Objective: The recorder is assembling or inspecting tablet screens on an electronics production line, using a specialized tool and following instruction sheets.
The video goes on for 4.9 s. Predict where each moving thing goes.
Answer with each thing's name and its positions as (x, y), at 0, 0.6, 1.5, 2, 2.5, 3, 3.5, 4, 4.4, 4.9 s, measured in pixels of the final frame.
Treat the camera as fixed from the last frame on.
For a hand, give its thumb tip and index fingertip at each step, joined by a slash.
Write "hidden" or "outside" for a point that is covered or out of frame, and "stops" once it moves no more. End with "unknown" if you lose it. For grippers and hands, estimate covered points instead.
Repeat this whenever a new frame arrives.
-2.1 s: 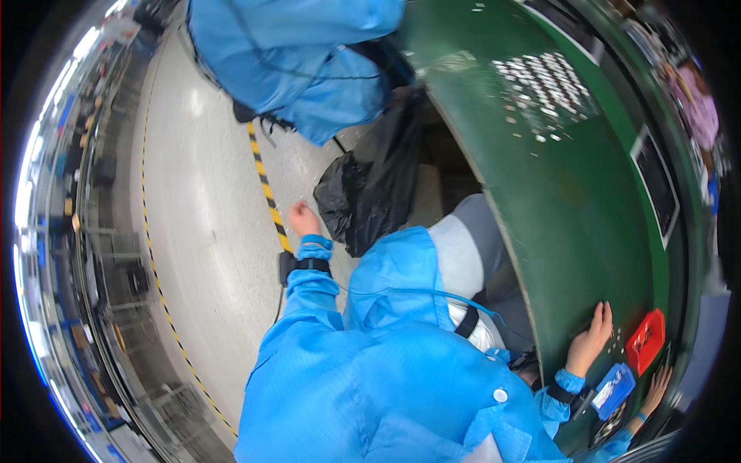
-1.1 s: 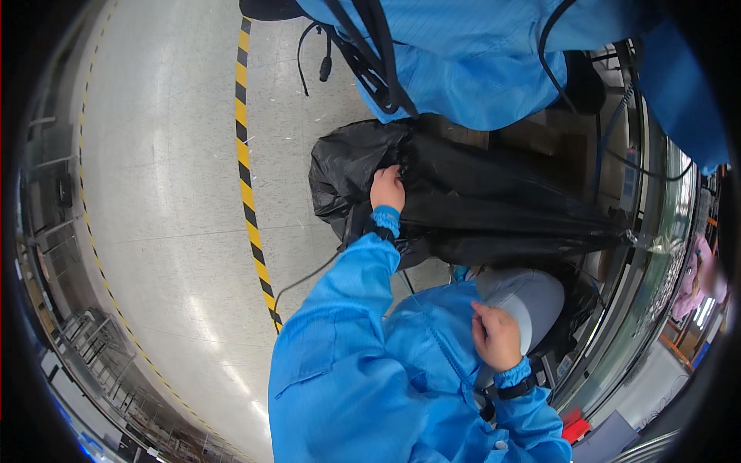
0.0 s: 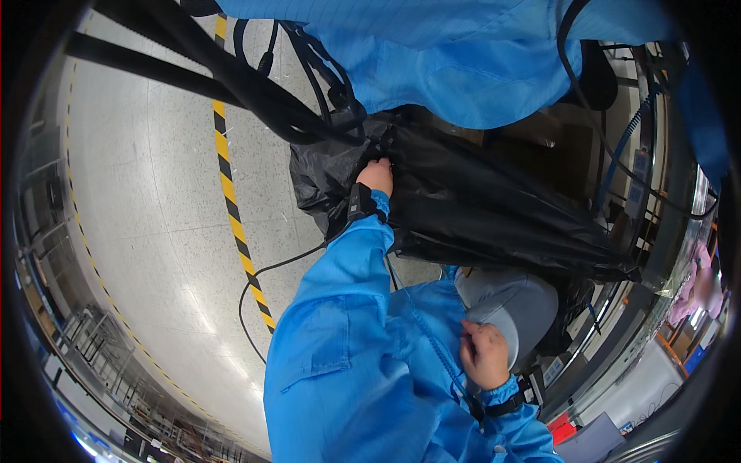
black plastic trash bag: (446, 197) (432, 199) (436, 200) (439, 205) (442, 211) (456, 216) (457, 225) (455, 228) (455, 235) (455, 258)
left hand: (388, 168)/(386, 161) (301, 245)/(304, 244) (343, 220)/(340, 212) (343, 219)/(338, 220) (339, 225)/(342, 226) (417, 234)/(412, 238) (408, 253)/(401, 254) (400, 257)/(400, 249) (390, 293)/(390, 286) (314, 240)/(291, 252)
right hand: (466, 342)/(465, 326) (460, 267)/(467, 238) (503, 342)/(505, 327) (491, 338)/(492, 320) (448, 303)/(448, 294) (445, 308)/(446, 303) (442, 308)/(444, 305) (445, 322)/(447, 321) (442, 337)/(444, 333) (421, 378)/(419, 373)

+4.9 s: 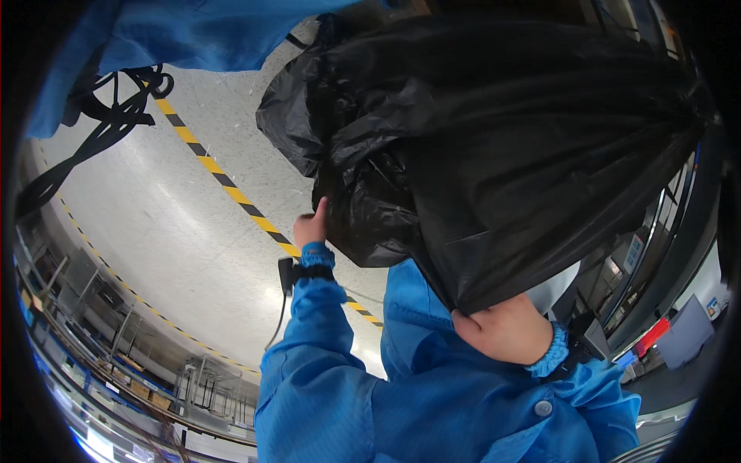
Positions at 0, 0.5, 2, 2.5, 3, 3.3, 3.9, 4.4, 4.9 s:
black plastic trash bag: (457, 156) (417, 187) (370, 287) (466, 187) stops
black tablet on white foam sheet: hidden hidden hidden (682, 295) (682, 295) (682, 295) (682, 295) (680, 272) (677, 263)
black tweezers: hidden hidden hidden (642, 386) (646, 363) (640, 344) (641, 352) (642, 349) (635, 364)
left hand: (327, 201)/(315, 222) (286, 244)/(274, 251) (153, 344)/(159, 334) (484, 379)/(498, 353) unknown
right hand: (468, 316)/(463, 310) (469, 383)/(465, 380) (632, 295)/(636, 289) (539, 398)/(562, 388) (622, 352)/(628, 349) (621, 326)/(630, 325) (630, 332)/(636, 331) (628, 334)/(633, 331) (629, 341)/(636, 339)

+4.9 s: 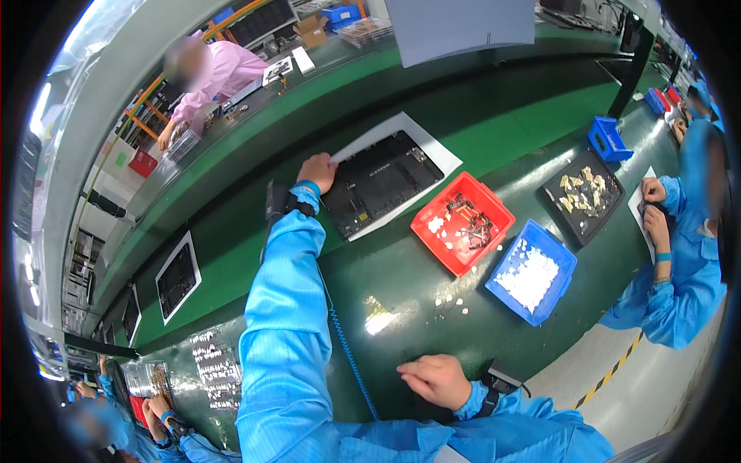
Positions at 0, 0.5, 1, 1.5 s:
black tablet on white foam sheet: (382, 179) (285, 195) (318, 440) (369, 416)
black tweezers: (438, 361) (477, 350) (493, 331) (465, 310)
left hand: (336, 164)/(328, 163) (235, 209)/(242, 210) (345, 437)/(335, 411) (418, 430)/(417, 412)
right hand: (409, 378)/(403, 369) (464, 345)/(471, 335) (485, 316)/(482, 302) (472, 301)/(475, 294)

